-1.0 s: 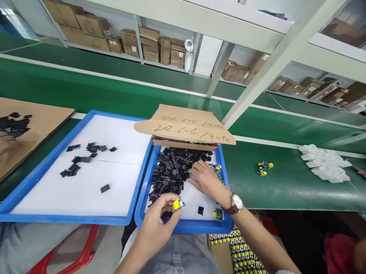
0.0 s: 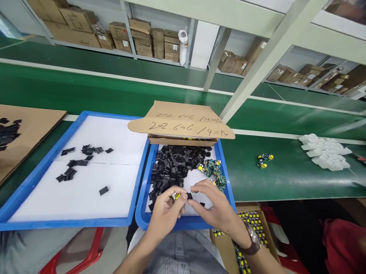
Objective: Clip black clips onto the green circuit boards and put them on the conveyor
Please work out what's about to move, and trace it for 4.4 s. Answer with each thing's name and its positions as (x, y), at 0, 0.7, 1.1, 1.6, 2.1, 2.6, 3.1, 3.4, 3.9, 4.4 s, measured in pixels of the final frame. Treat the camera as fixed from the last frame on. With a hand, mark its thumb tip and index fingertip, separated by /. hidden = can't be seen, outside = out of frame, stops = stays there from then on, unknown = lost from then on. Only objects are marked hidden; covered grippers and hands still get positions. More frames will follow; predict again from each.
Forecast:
green circuit board with yellow part: (177, 196) (192, 194) (191, 198) (192, 204) (193, 209) (195, 207) (193, 208) (200, 203) (269, 167) (267, 167)
small black clip: (189, 196) (208, 194) (202, 200) (197, 204) (196, 207) (193, 204) (192, 205) (199, 200) hidden hidden
left hand: (188, 193)/(189, 199) (193, 200)/(193, 184) (194, 206)/(193, 187) (193, 214)/(194, 199) (194, 216)/(199, 203) (192, 212)/(197, 198) (191, 213)/(194, 199) (198, 207)/(204, 195) (193, 203)/(194, 191) (207, 194)/(215, 185)
right hand: (193, 202)/(189, 194) (211, 196)/(207, 188) (204, 200)/(201, 196) (200, 206)/(197, 202) (200, 209)/(196, 210) (199, 215)/(198, 203) (197, 218)/(194, 204) (204, 209)/(200, 202) (270, 163)/(270, 162) (227, 183)/(223, 178)

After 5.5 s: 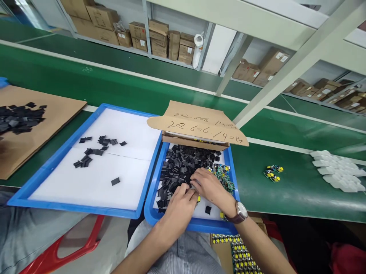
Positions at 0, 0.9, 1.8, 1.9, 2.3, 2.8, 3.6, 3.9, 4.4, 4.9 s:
green circuit board with yellow part: (198, 199) (172, 193) (174, 195) (176, 197) (190, 195) (197, 197) (205, 205) (205, 207) (204, 209) (202, 209)
small black clip: hidden (186, 183) (191, 185) (191, 187) (210, 192) (213, 203) (206, 205) (206, 207) (205, 209) (202, 208)
left hand: (197, 201)/(201, 197) (183, 186)/(187, 186) (187, 187)/(189, 193) (189, 189)/(191, 195) (189, 197)/(193, 182) (191, 198)/(196, 187) (202, 216)/(202, 197) (202, 219)/(206, 204) (201, 219)/(206, 204) (198, 217)/(206, 206)
right hand: (193, 181)/(190, 182) (191, 186)/(185, 187) (192, 190)/(189, 185) (193, 191)/(191, 189) (212, 194)/(213, 191) (215, 204)/(214, 202) (209, 209)/(207, 206) (208, 211)/(207, 213) (208, 212)/(207, 213) (205, 210)/(204, 212)

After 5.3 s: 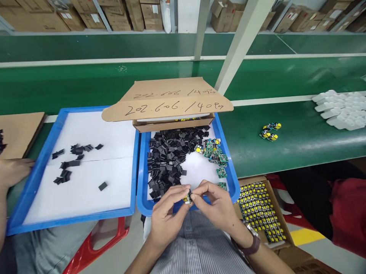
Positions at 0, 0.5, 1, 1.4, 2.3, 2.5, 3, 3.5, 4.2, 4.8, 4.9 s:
green circuit board with yellow part: (188, 198) (191, 202) (190, 201) (206, 182) (273, 138) stops
small black clip: (190, 195) (193, 199) (189, 198) (202, 178) hidden hidden hidden hidden hidden hidden hidden
green circuit board with yellow part: hidden hidden hidden hidden hidden (215, 153) (156, 183) (167, 190) (182, 183) (187, 186) (188, 187)
small black clip: hidden hidden hidden hidden hidden hidden (184, 174) (186, 183) (197, 181) (195, 186) (195, 187)
left hand: (190, 203)/(193, 195) (193, 207)/(196, 197) (188, 202)/(192, 190) (197, 195)/(196, 178) (205, 170)/(214, 165) (208, 162)/(214, 161) (158, 189)/(154, 180) (175, 189)/(176, 182) (188, 191)/(186, 172) (190, 195)/(187, 174) (189, 196)/(187, 177)
right hand: (195, 197)/(195, 199) (195, 199)/(195, 201) (195, 207)/(191, 199) (214, 179)/(211, 175) (234, 151)/(229, 147) (229, 157)/(223, 153) (189, 178)/(183, 175) (186, 180)/(185, 181) (200, 184)/(199, 181) (199, 187)/(197, 186) (199, 188)/(196, 187)

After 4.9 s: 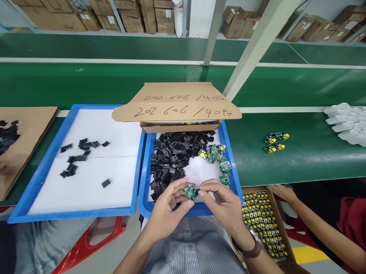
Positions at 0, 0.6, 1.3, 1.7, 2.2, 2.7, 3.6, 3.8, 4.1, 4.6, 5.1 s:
green circuit board with yellow part: (190, 192) (187, 196) (188, 206) (190, 205) (192, 204) (188, 202) (181, 207) (184, 208) (206, 194) (279, 148) (284, 146)
small black clip: (197, 192) (192, 195) (192, 199) (194, 199) (194, 198) (193, 196) (185, 200) (184, 201) (198, 188) hidden hidden
left hand: (191, 201)/(189, 181) (189, 205)/(191, 185) (191, 211)/(196, 192) (192, 210)/(198, 192) (193, 211)/(198, 193) (191, 205)/(195, 189) (188, 205)/(190, 193) (184, 206)/(188, 195) (196, 197)/(200, 183) (193, 195)/(197, 185) (205, 192)/(212, 188)
right hand: (201, 193)/(199, 192) (197, 199)/(193, 199) (197, 203)/(194, 207) (197, 200)/(197, 203) (199, 203)/(197, 208) (198, 204)/(197, 195) (192, 213)/(189, 207) (188, 219)/(190, 204) (203, 195)/(203, 187) (281, 147)/(278, 146) (248, 174)/(244, 170)

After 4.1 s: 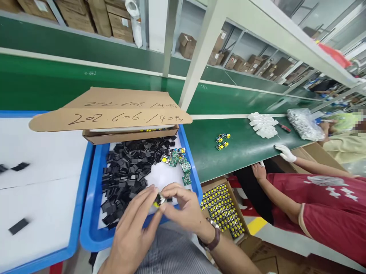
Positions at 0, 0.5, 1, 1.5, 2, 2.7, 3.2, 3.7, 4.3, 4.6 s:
green circuit board with yellow part: (160, 200) (226, 148) (223, 146) hidden hidden hidden hidden hidden hidden hidden
small black clip: hidden (171, 198) (167, 201) (164, 203) (154, 211) (154, 211) (149, 215) (153, 228) (154, 223) (151, 223)
left hand: (157, 208)/(158, 192) (154, 208)/(158, 195) (169, 201)/(176, 195) (164, 202)/(164, 201) (152, 211)/(153, 204) (150, 215)/(153, 215) (146, 216)/(150, 215) (148, 232)/(154, 229) (150, 226)/(156, 223) (148, 227)/(152, 223)
right hand: (164, 204)/(164, 196) (227, 147)/(226, 147) (204, 173)/(201, 170) (168, 206)/(163, 204) (163, 215)/(153, 211) (163, 209)/(160, 204) (157, 219)/(149, 219) (158, 230)/(156, 234) (161, 223)/(154, 226) (159, 224)/(154, 225)

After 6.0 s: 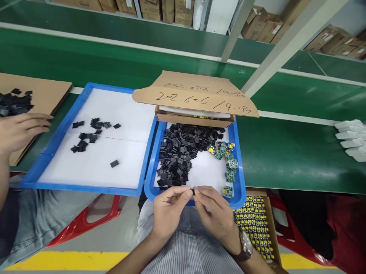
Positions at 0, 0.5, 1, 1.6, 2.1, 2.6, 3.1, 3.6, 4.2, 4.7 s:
small black clip: (193, 192) (190, 193) (189, 186) (191, 196) (189, 194) (195, 198) (197, 201) (193, 197) stops
left hand: (190, 192)/(190, 189) (189, 195)/(191, 195) (185, 190)/(184, 191) (189, 196)/(190, 199) (189, 197)/(191, 201) (191, 204)/(195, 198) (194, 205)/(196, 206) (190, 201)/(194, 199) (187, 202)/(195, 197) (187, 204)/(193, 199)
right hand: (198, 200)/(191, 194) (194, 202)/(190, 190) (192, 197)/(188, 188) (195, 204)/(193, 194) (193, 207)/(188, 197) (201, 204)/(199, 197) (200, 202)/(197, 202) (198, 200)/(192, 200) (197, 202)/(191, 195) (197, 202)/(192, 194)

